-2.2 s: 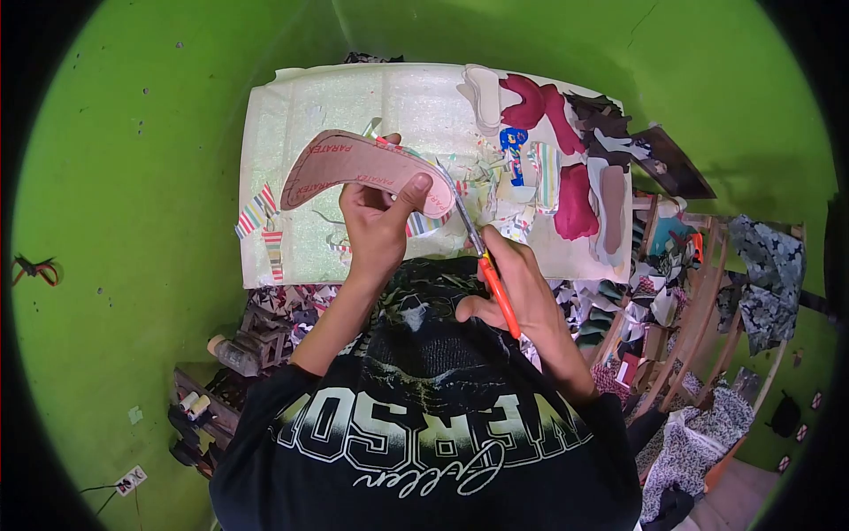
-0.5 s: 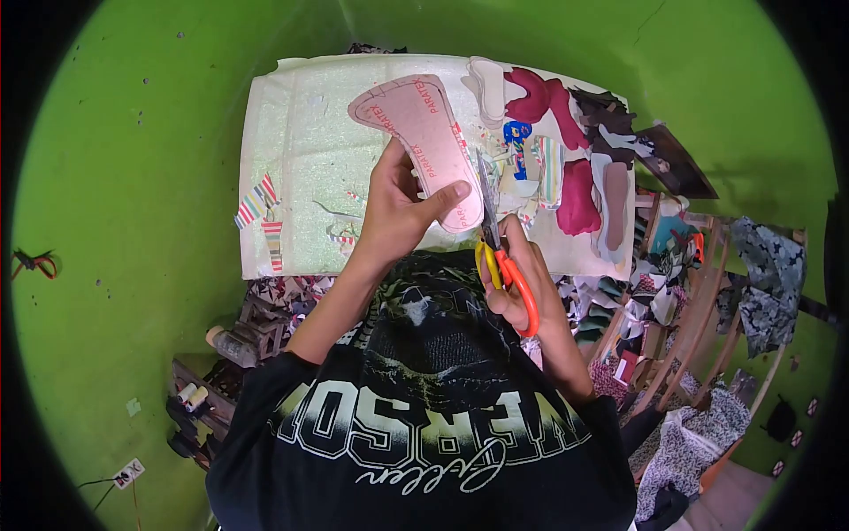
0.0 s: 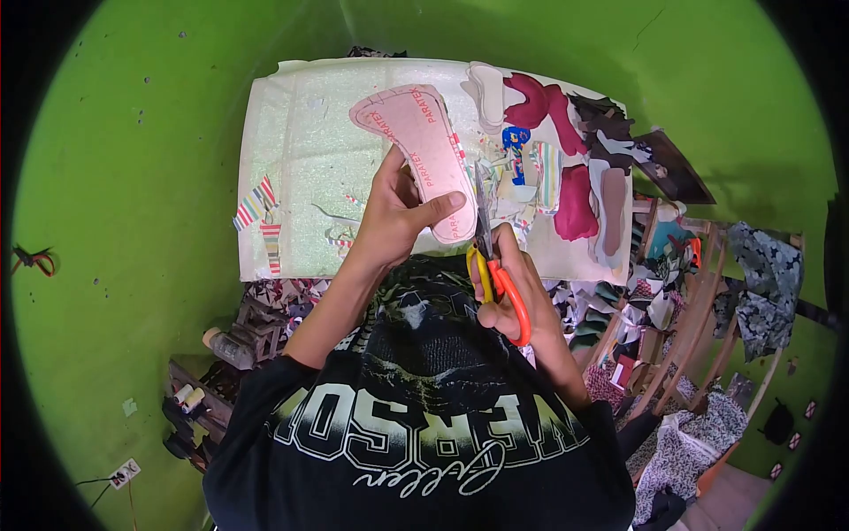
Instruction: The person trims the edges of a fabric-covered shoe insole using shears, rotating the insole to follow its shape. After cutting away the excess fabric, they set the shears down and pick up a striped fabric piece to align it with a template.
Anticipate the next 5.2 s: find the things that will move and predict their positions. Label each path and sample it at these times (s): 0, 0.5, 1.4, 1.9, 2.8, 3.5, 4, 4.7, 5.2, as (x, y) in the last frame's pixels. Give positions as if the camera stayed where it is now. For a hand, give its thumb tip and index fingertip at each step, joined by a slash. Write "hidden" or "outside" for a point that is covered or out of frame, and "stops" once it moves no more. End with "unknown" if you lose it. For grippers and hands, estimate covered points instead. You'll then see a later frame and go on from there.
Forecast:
orange and yellow handled shears: (486, 243) (485, 246) (486, 250) (495, 244) (498, 240) (463, 270) stops
pink insole-shaped template: (428, 153) (426, 154) (429, 159) (457, 183) (428, 202) (423, 206) stops
insole-shaped striped fabric piece: (454, 146) (453, 147) (454, 152) (478, 180) (441, 192) (434, 199) stops
left hand: (462, 198)/(436, 134) (464, 201)/(436, 138) (462, 206)/(441, 144) (479, 232)/(467, 169) (421, 168)/(436, 169) (415, 166)/(425, 168) (425, 173)/(431, 170) (425, 176)/(433, 177) (413, 168)/(422, 170)
right hand: (469, 330)/(490, 253) (467, 334)/(490, 253) (458, 332)/(492, 256) (456, 315)/(499, 249) (453, 263)/(469, 240) (438, 348)/(457, 278) (431, 344)/(468, 279) (424, 332)/(458, 268) (423, 342)/(464, 262)

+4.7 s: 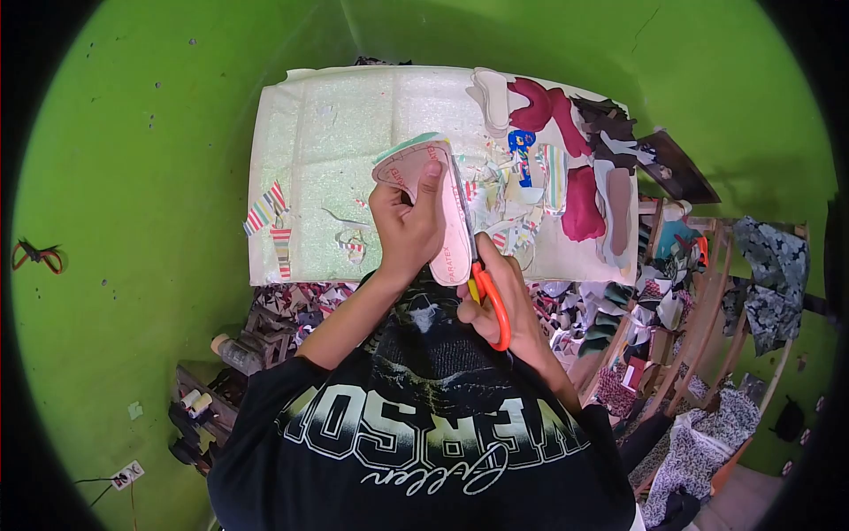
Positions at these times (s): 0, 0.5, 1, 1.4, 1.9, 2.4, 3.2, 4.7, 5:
orange and yellow handled shears: (474, 256) (471, 254) (471, 257) (473, 256) (474, 242) (500, 228) (505, 232) (517, 256) (525, 276)
pink insole-shaped template: (440, 203) (436, 202) (439, 206) (441, 208) (444, 211) (440, 216) (457, 228) (453, 237) (443, 247)
insole-shaped striped fabric piece: (448, 195) (444, 195) (446, 199) (449, 201) (450, 205) (445, 211) (461, 223) (457, 233) (447, 244)
left hand: (436, 166)/(444, 168) (425, 160)/(433, 163) (434, 166)/(441, 168) (434, 167)/(441, 169) (445, 172)/(450, 174) (449, 174)/(455, 173) (478, 193)/(483, 185) (480, 211)/(485, 201) (477, 230)/(482, 208)
right hand: (437, 319)/(470, 260) (437, 330)/(476, 253) (432, 324)/(476, 259) (434, 324)/(473, 249) (434, 305)/(480, 242) (480, 293)/(502, 237) (465, 305)/(508, 240) (471, 334)/(527, 251) (480, 352)/(540, 273)

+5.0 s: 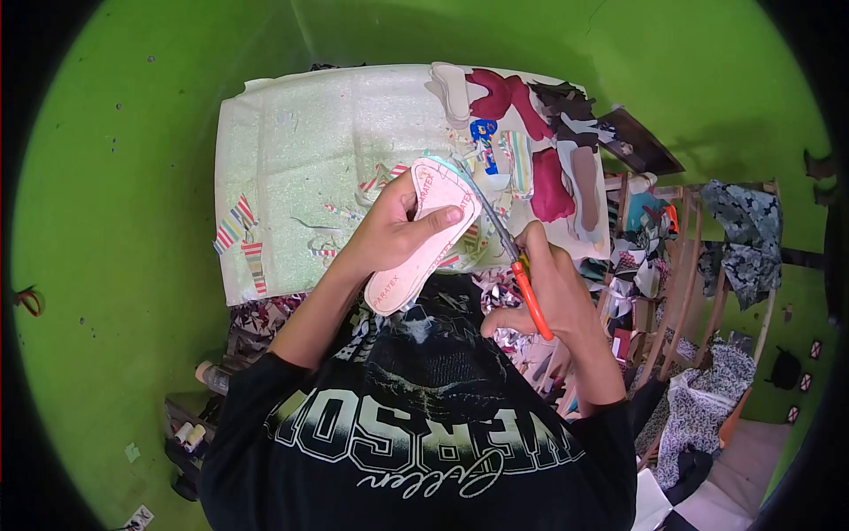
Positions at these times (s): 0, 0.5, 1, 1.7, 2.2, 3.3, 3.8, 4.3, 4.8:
orange and yellow handled shears: (512, 252) (513, 268) (522, 267) (519, 265) (516, 214) (485, 209) (454, 215) (453, 238) (438, 229)
pink insole-shaped template: (427, 232) (418, 252) (415, 260) (423, 270) (441, 234) (453, 210) (405, 225) (376, 227) (383, 228)
insole-shaped striped fabric piece: (431, 228) (422, 247) (419, 255) (425, 265) (442, 230) hidden hidden hidden hidden
left hand: (460, 211)/(462, 190) (454, 235)/(462, 205) (458, 244)/(466, 222) (465, 258)/(459, 240) (471, 210)/(472, 200) (434, 204)/(436, 199) (388, 217)/(392, 210) (367, 218)/(374, 212) (372, 217)/(382, 215)
right hand: (478, 334)/(525, 248) (482, 352)/(529, 263) (492, 344)/(536, 257) (496, 341)/(537, 257) (467, 276)/(498, 228) (483, 229)/(492, 211) (455, 225)/(467, 210) (446, 250)/(460, 235) (425, 249)/(445, 227)

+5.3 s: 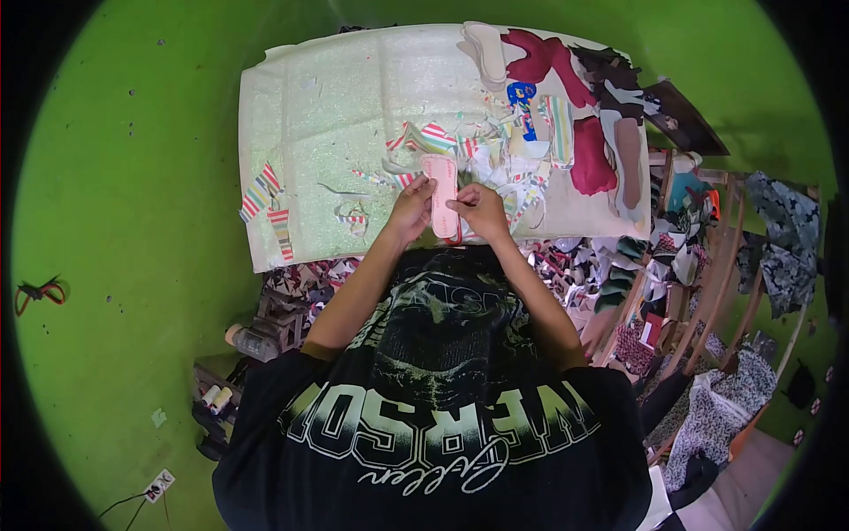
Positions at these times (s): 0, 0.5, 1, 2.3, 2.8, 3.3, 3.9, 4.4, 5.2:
orange and yellow handled shears: (474, 202) (476, 208) (476, 208) (476, 208) (455, 198) (477, 162) stops
pink insole-shaped template: (442, 194) (480, 170) hidden (508, 167) (483, 151) (488, 122) (467, 123) stops
insole-shaped striped fabric piece: hidden (421, 170) (544, 152) (560, 130) stops
large striped fabric remnant: (424, 149) (424, 149) (424, 149) (424, 149) (426, 158) (386, 162) (382, 156) (395, 156) (399, 156)
small striped fabric scrap: (260, 192) (260, 192) (260, 192) (260, 192) (260, 192) (260, 192) (252, 193) (274, 169) (296, 185)
left hand: (432, 180)/(437, 174) (406, 161)/(411, 156) (534, 126)/(531, 129) (525, 93)/(516, 92) (418, 183)/(409, 173) (359, 190)/(362, 160) (265, 188)/(255, 173) (283, 164)/(275, 151) (355, 200)/(338, 186)
right hand: (451, 202)/(459, 198) (477, 185)/(488, 170) (549, 185)/(548, 180) (567, 165)/(568, 162) (466, 213)/(459, 192) (475, 169)/(468, 154) (381, 191)/(369, 170) (409, 181)/(401, 165) (493, 156)/(508, 155)

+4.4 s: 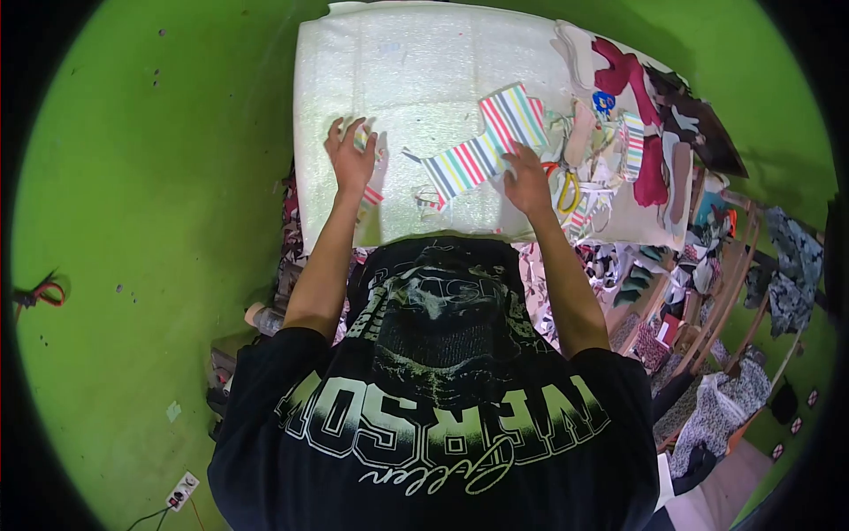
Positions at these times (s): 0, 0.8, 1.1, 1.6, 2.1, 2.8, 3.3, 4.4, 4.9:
pink insole-shaped template: (580, 133) (578, 136) (515, 142) (466, 166) (465, 165) (469, 168) (466, 169) (457, 148) (450, 151)
small striped fabric scrap: (363, 141) (424, 169) stops
left hand: (367, 135)/(360, 119) (444, 185)/(425, 167) (438, 173)/(426, 165) (442, 181)/(432, 173) (438, 178)/(430, 176) (435, 175)/(430, 174) (439, 179)/(427, 179) (417, 152)/(412, 145) (432, 164)/(425, 157)
right hand: (508, 175)/(503, 157) (588, 165)/(601, 166) (545, 150)/(548, 142) (490, 151)/(495, 145) (492, 150)/(498, 141) (499, 157)/(502, 149) (519, 159)/(531, 155) (484, 177)/(479, 151) (474, 177)/(464, 152)

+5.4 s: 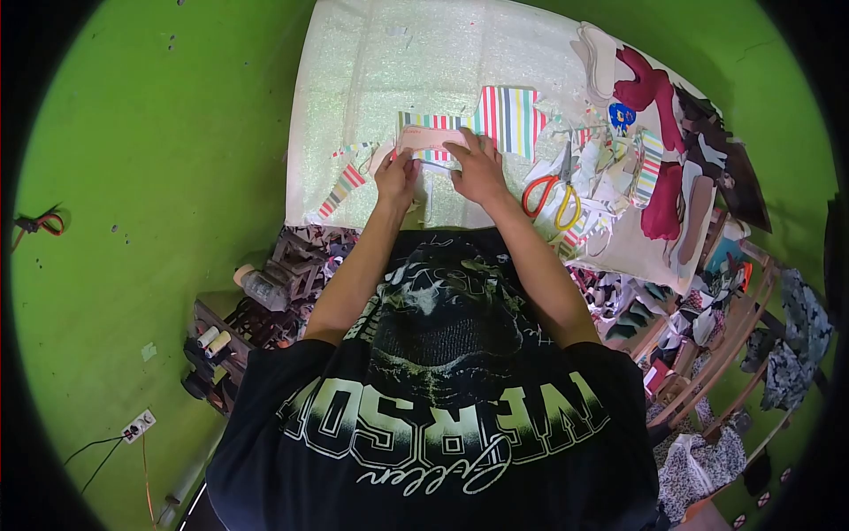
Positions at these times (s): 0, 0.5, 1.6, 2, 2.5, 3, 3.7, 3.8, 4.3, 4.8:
orange and yellow handled shears: (564, 175) (564, 175) (564, 175) (563, 178) (568, 185) (541, 202) (500, 171) (494, 167) (489, 164) (487, 166)
pink insole-shaped template: (432, 139) (437, 131) (431, 136) (429, 140) (426, 130) (481, 87) (438, 126) (438, 126) (437, 129) (434, 131)
large striped fabric remnant: (479, 129) (477, 123) (479, 130) (475, 133) (477, 126) (517, 102) (498, 119) stops
left hand: (406, 150)/(405, 147) (408, 137)/(400, 134) (463, 141)/(460, 140) (457, 144)/(451, 144) (458, 134)/(456, 134) (524, 107)/(516, 95) (472, 127)/(467, 124) (472, 127)/(467, 124) stops
right hand: (456, 173)/(448, 145) (444, 161)/(443, 171) (477, 140)/(480, 143) (546, 212)/(572, 194) (543, 208)/(577, 190) (560, 228)/(532, 208) (517, 180)/(494, 187) (508, 176)/(487, 185) (494, 174)/(481, 180) (485, 177)/(484, 187)

